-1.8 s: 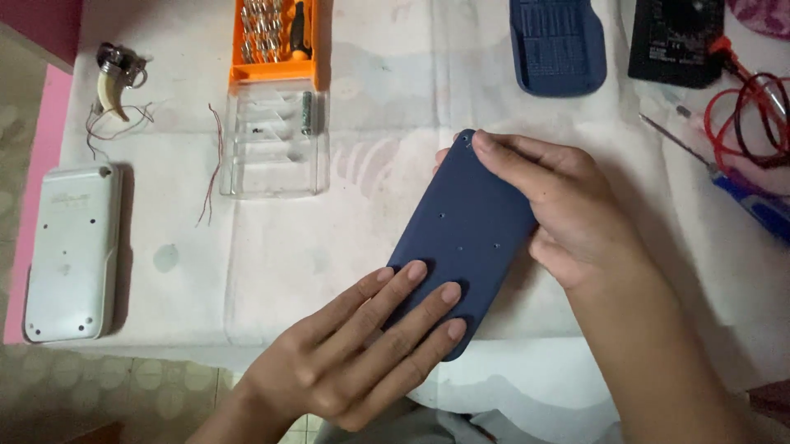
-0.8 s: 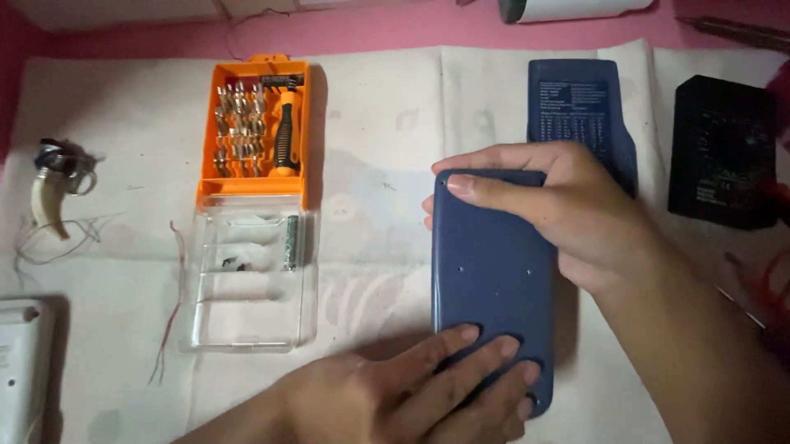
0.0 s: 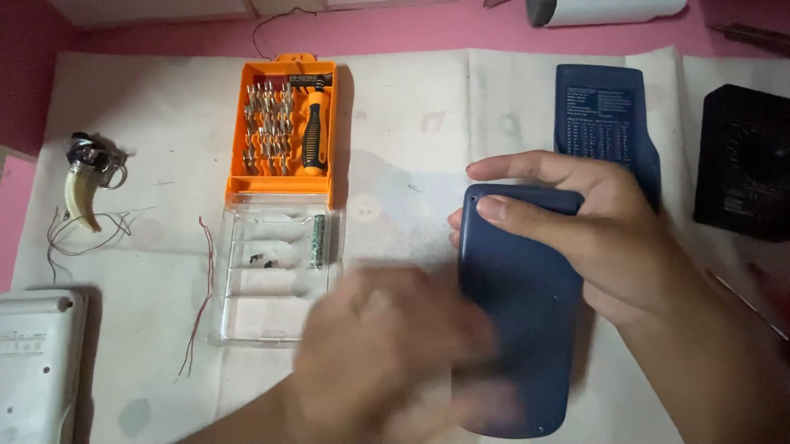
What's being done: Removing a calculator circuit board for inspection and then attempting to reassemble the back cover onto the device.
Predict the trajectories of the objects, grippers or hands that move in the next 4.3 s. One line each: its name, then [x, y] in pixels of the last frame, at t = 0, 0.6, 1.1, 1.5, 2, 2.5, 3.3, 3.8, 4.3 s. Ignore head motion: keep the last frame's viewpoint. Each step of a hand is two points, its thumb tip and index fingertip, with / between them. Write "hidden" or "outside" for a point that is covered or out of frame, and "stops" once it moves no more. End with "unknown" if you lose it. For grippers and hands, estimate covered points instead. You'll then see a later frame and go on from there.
dark blue calculator back cover: [520, 310] [513, 313] [500, 331] [501, 328] [505, 316] [483, 306] [526, 256] [510, 216] [467, 158]
white calculator body with green circuit board: hidden [506, 316] [495, 333] [495, 329] [499, 319] hidden hidden hidden [470, 176]
left hand: [430, 344]/[452, 319] [485, 316]/[495, 263] [498, 335]/[522, 279] [499, 341]/[520, 274] [502, 333]/[519, 290] [475, 288]/[508, 282] [518, 388]/[534, 329] [470, 311]/[479, 282] [354, 191]/[379, 165]
right hand: [486, 210]/[471, 178] [506, 209]/[475, 187] [493, 244]/[465, 215] [490, 252]/[469, 216] [484, 237]/[503, 199] [474, 200]/[431, 180] [553, 150]/[514, 129] [590, 114]/[522, 96] [570, 124]/[535, 75]

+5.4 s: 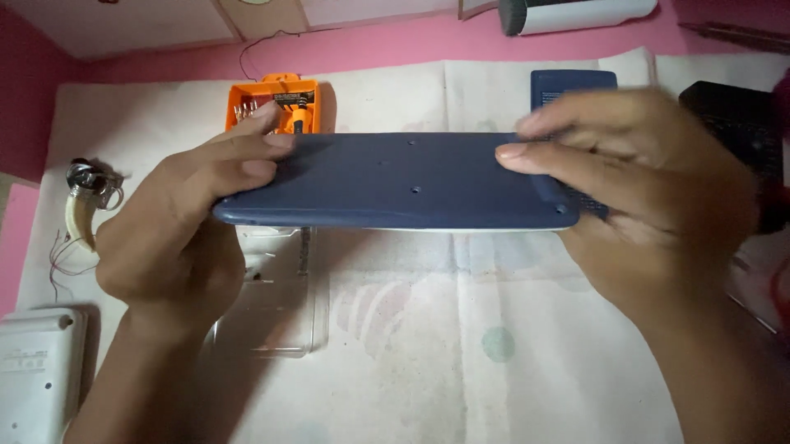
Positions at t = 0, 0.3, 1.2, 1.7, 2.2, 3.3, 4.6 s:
dark blue calculator back cover: [397, 180] [397, 181] [370, 168] [357, 165] [313, 190] [249, 201] [299, 197]
white calculator body with green circuit board: [402, 210] [400, 209] [397, 199] [399, 200] [373, 221] [346, 228] [358, 219]
left hand: [209, 172]/[264, 168] [205, 167]/[261, 168] [195, 165]/[258, 156] [193, 217]/[251, 136] [225, 244]/[260, 158] [280, 244]/[182, 102] [294, 218]/[217, 109]
right hand: [599, 180]/[507, 147] [571, 169]/[514, 145] [594, 194]/[516, 153] [603, 190]/[536, 170] [575, 174]/[512, 187] [499, 213]/[482, 174] [456, 208]/[477, 164]

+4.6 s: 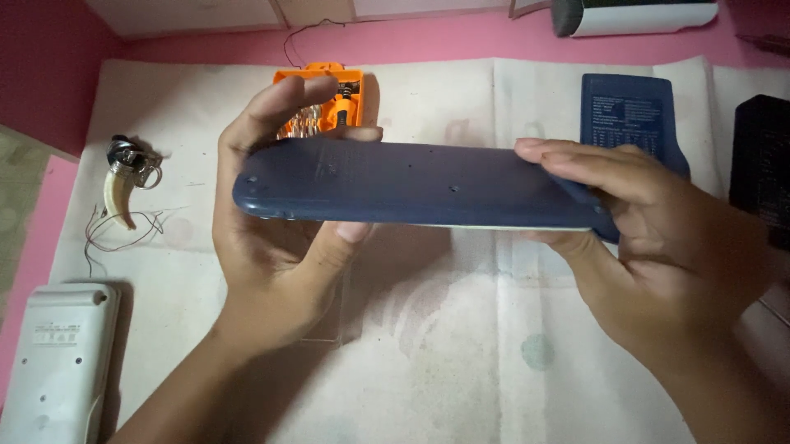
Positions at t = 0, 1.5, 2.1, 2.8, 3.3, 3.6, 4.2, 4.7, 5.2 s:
dark blue calculator back cover: [422, 184] [469, 128] [598, 47] [510, 308] stops
white calculator body with green circuit board: [422, 215] [434, 212] [434, 231] [454, 269] [460, 267] [463, 269] [442, 237] [453, 255] [555, 434]
left hand: [366, 209]/[295, 92] [387, 254]/[253, 81] [396, 291]/[250, 99] [439, 346]/[294, 159] [451, 343]/[353, 194] [457, 341]/[369, 202] [410, 310]/[290, 142] [432, 321]/[369, 175] [334, 355]/[330, 270]
right hand: [516, 210]/[546, 166] [646, 164]/[581, 140] [666, 118]/[640, 118] [577, 171]/[537, 180] [551, 221]/[529, 188] [551, 219]/[528, 187] [627, 293]/[519, 119] [543, 331]/[510, 140] outside/[596, 355]

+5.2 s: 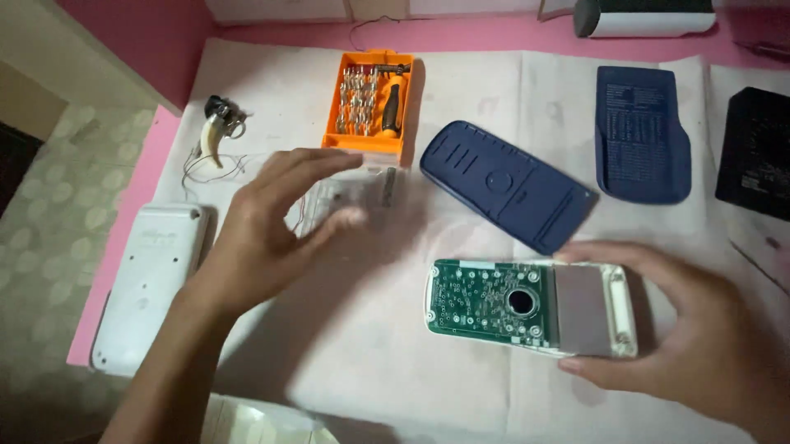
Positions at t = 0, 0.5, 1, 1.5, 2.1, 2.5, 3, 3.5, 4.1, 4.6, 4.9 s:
white calculator body with green circuit board: [530, 306] [484, 349] [473, 339] [473, 339] [462, 339] [464, 334] stops
small green and silver battery: [389, 186] hidden hidden hidden [543, 343] [537, 327] [537, 324] [537, 322] [539, 324] [541, 318] [538, 315]
left hand: [362, 222]/[363, 156] [378, 222]/[396, 199] [411, 236]/[414, 195] [590, 366]/[565, 296] [537, 377]/[534, 381] [518, 373]/[512, 388] [534, 388]/[524, 388] [528, 384]/[531, 369] [538, 393]/[531, 372] [528, 393]/[527, 382] [530, 385]/[529, 372]
right hand: [566, 368]/[569, 256] [517, 395]/[544, 289] [670, 282]/[662, 256] [595, 318]/[586, 314] [539, 315]/[549, 308] [527, 314]/[536, 297] [532, 313]/[536, 303] [542, 312]/[538, 301] [544, 322]/[533, 305] [538, 315]/[540, 301] [533, 320]/[542, 297]

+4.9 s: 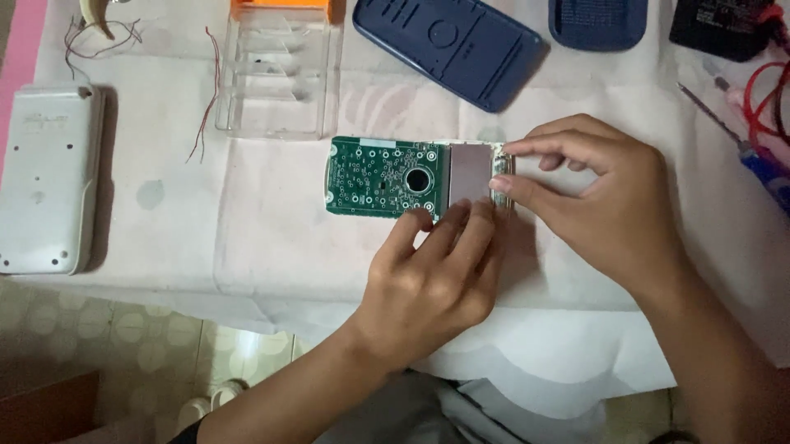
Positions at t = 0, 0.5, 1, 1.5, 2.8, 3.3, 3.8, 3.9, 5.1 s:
left hand: [487, 224]/[488, 221] [485, 232]/[485, 227] [450, 246]/[416, 157] [422, 238]/[409, 158] [318, 206]/[322, 201] [356, 213]/[369, 168] [359, 218]/[388, 176] [361, 218]/[388, 177] [351, 216]/[374, 194]
right hand: [495, 179]/[503, 152] [502, 142]/[510, 174] [494, 156]/[498, 151] [443, 223]/[433, 189] [441, 222]/[430, 194] [444, 224]/[426, 196] [440, 220]/[427, 189] [440, 220]/[422, 183] [426, 224]/[402, 187]

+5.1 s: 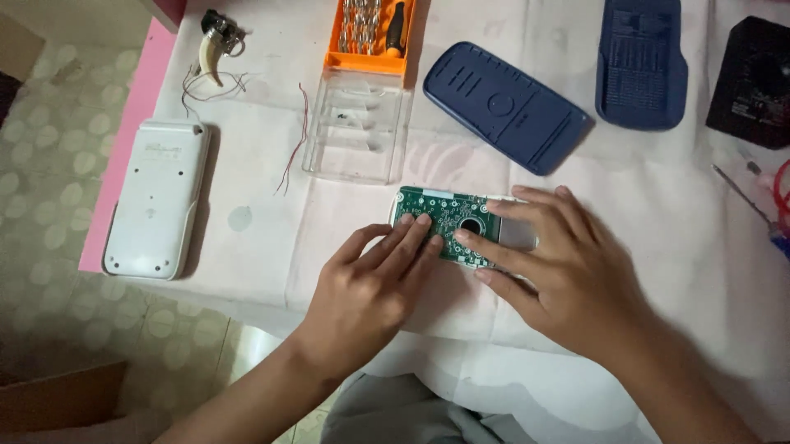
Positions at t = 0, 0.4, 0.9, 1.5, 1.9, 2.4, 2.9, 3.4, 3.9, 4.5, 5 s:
dark blue calculator back cover: [507, 109] [507, 109] [507, 109] [523, 80] [536, 204] [505, 259] [473, 229] [476, 234] [476, 238] [482, 234] [471, 238]
white calculator body with green circuit board: [470, 228] [471, 228] [478, 229] [477, 239] [505, 280] hidden hidden hidden hidden hidden hidden
left hand: [417, 258]/[437, 240] [418, 263]/[437, 241] [414, 262]/[442, 239] [399, 267]/[432, 250] [519, 284]/[515, 215] [585, 353]/[584, 217] [538, 295]/[532, 199] [538, 298]/[531, 201] [534, 294]/[537, 207] [516, 290]/[530, 198] [453, 272]/[477, 239]
right hand: [479, 270]/[462, 237] [480, 272]/[466, 244] [506, 248]/[508, 211] [580, 122]/[568, 98] [675, 173]/[624, 163] [622, 206]/[569, 196] [593, 254]/[586, 197] [543, 297]/[570, 206] [539, 294]/[564, 211] [538, 289]/[546, 227] [533, 293]/[541, 230]

